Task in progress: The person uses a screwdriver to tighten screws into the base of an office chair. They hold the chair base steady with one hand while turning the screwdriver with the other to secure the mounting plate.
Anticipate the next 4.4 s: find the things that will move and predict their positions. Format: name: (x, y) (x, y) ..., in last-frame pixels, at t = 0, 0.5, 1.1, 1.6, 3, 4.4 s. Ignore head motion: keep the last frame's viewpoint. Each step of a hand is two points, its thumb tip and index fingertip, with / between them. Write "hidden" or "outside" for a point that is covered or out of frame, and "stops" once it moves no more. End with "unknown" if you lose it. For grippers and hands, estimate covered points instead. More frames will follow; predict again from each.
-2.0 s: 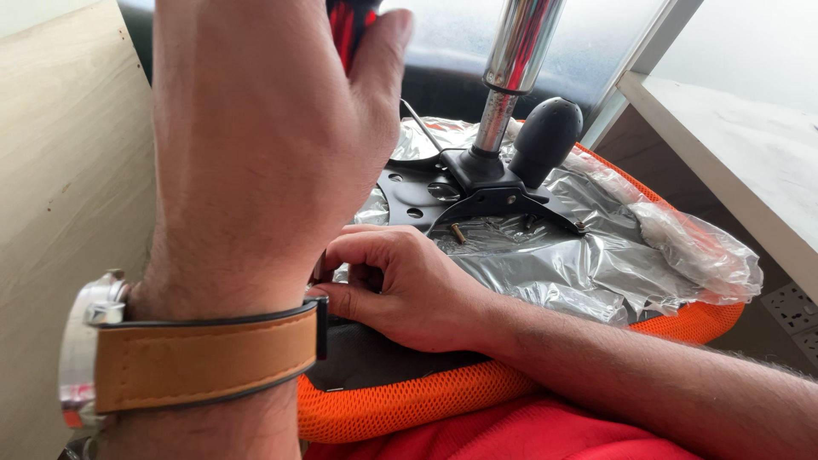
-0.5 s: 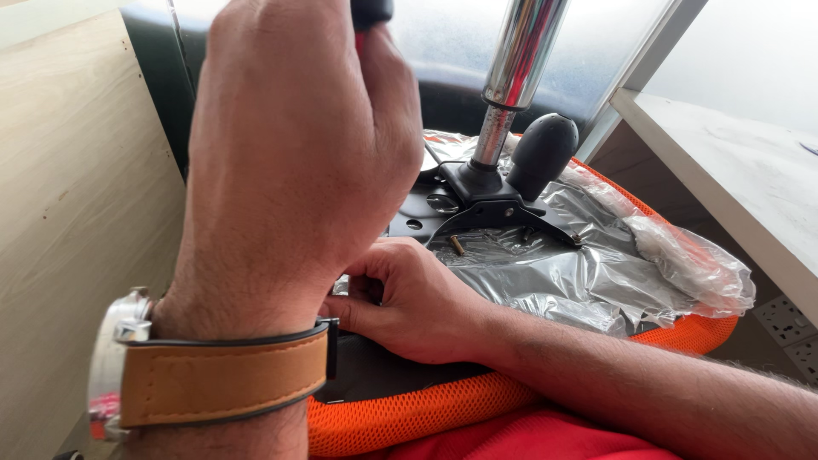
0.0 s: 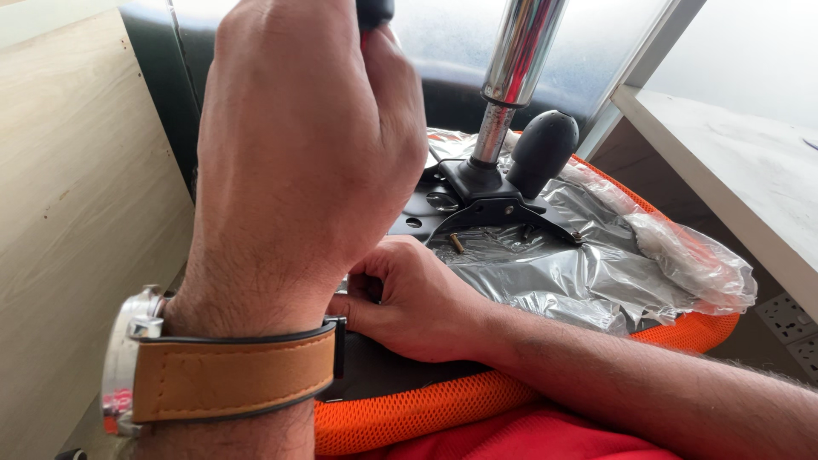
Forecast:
red and black screwdriver: (373, 15) (357, 15) (375, 48) (388, 53) hidden (381, 66)
left hand: (391, 32)/(374, 31) (363, 53)/(352, 30) (399, 46)/(365, 15) (433, 57)/(396, 22) (372, 32)/(367, 51) (423, 60)/(380, 30)

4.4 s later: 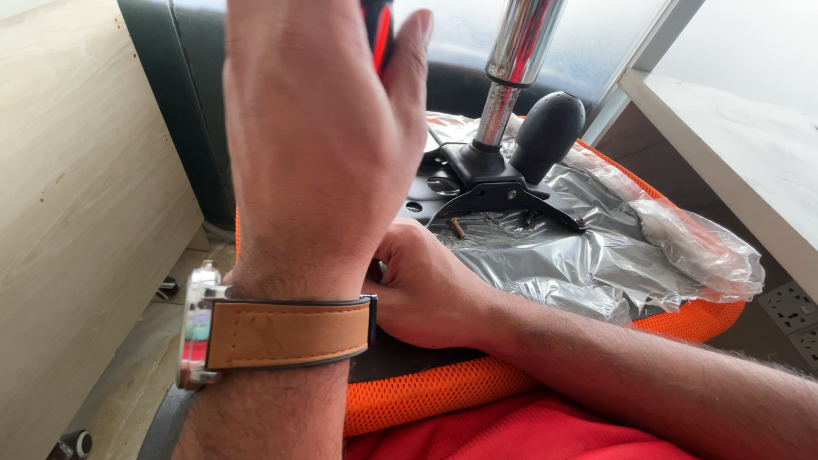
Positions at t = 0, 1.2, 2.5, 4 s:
red and black screwdriver: (380, 33) (439, 19) outside outside
left hand: (425, 27)/outside (482, 53)/outside (468, 51)/outside (448, 18)/outside
right hand: (323, 290)/(308, 275) (333, 289)/(336, 245) (341, 305)/(345, 264) (345, 319)/(343, 278)

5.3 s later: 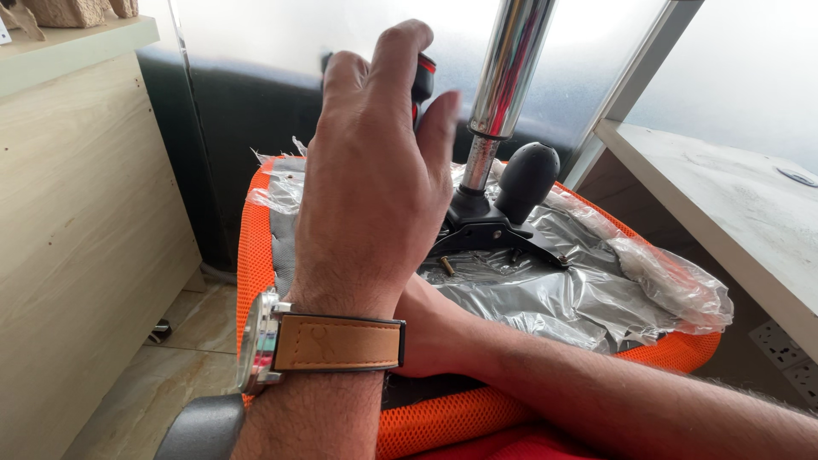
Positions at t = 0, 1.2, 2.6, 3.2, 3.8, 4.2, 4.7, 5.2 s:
red and black screwdriver: (422, 82) (389, 73) (414, 82) (387, 70) (368, 61) (363, 75) (410, 95) (353, 86)
left hand: (450, 90)/(423, 32) (411, 75)/(371, 47) (419, 106)/(399, 18) (379, 76)/(383, 23) (370, 75)/(363, 36) (375, 80)/(355, 31) (455, 67)/(416, 56) (414, 44)/(347, 40)
right hand: (342, 349)/(341, 312) (336, 335)/(344, 300) (344, 335)/(347, 313) (346, 338)/(343, 322) (338, 332)/(332, 314) (334, 326)/(333, 308) (339, 337)/(337, 307) (333, 336)/(327, 313)

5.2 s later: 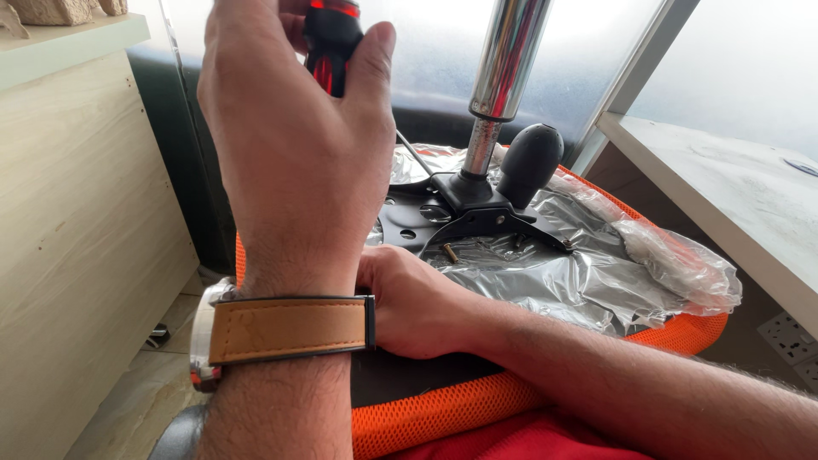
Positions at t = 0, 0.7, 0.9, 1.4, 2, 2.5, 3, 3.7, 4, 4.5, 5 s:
red and black screwdriver: (330, 49) (414, 56) (385, 63) (333, 26) (317, 39) (316, 58) (338, 53) (325, 29) (345, 47) (344, 39) (356, 53)
left hand: outside (391, 21)/(390, 41) (442, 59)/(342, 16) (350, 53)/(314, 29) (345, 39)/(317, 31) (358, 38)/(291, 20) (373, 33)/(341, 20) (361, 24)/(320, 17) (376, 39)/(337, 14) (367, 39)/(333, 16) (392, 41)/(341, 15)
right hand: (325, 330)/(319, 307) (324, 318)/(326, 287) (333, 335)/(324, 298) (330, 331)/(321, 308) (324, 328)/(310, 306) (330, 328)/(317, 301) (333, 330)/(325, 310) (325, 330)/(323, 303) (328, 334)/(324, 313) (328, 338)/(322, 304) (327, 330)/(326, 290)

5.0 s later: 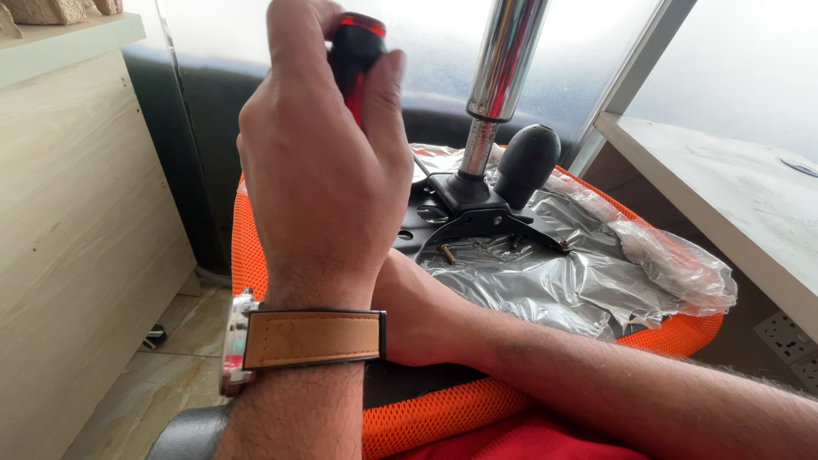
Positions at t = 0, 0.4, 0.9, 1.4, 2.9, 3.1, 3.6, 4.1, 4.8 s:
red and black screwdriver: (354, 59) (332, 56) (358, 67) (345, 64) (367, 46) (358, 65) (316, 52) (306, 41) (324, 61)
left hand: (390, 48)/(340, 22) (370, 54)/(294, 13) (407, 42)/(302, 8) (382, 47)/(317, 26) (352, 35)/(339, 26) (407, 48)/(330, 25) (349, 24)/(301, 24) (334, 29)/(316, 33) (357, 35)/(310, 35)
right hand: (326, 331)/(325, 291) (328, 331)/(324, 297) (328, 330)/(319, 284) (334, 327)/(334, 306) (329, 335)/(325, 299) (326, 329)/(320, 281) (330, 327)/(327, 300) (330, 334)/(331, 311) (327, 326)/(328, 297)

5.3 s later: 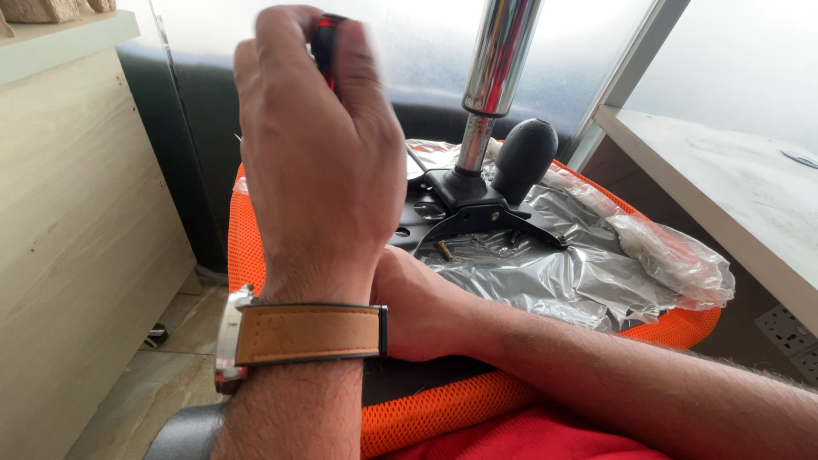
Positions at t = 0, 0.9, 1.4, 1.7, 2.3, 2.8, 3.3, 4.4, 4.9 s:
red and black screwdriver: (325, 49) (330, 43) (343, 66) (321, 63) (312, 42) (331, 55) (331, 61) (335, 46) (343, 46)
left hand: (358, 18)/(325, 27) (350, 54)/(333, 55) (380, 47)/(328, 40) (348, 51)/(315, 43) (335, 35)/outside (359, 60)/(325, 32) (377, 30)/(319, 43) (349, 48)/outside (357, 42)/outside

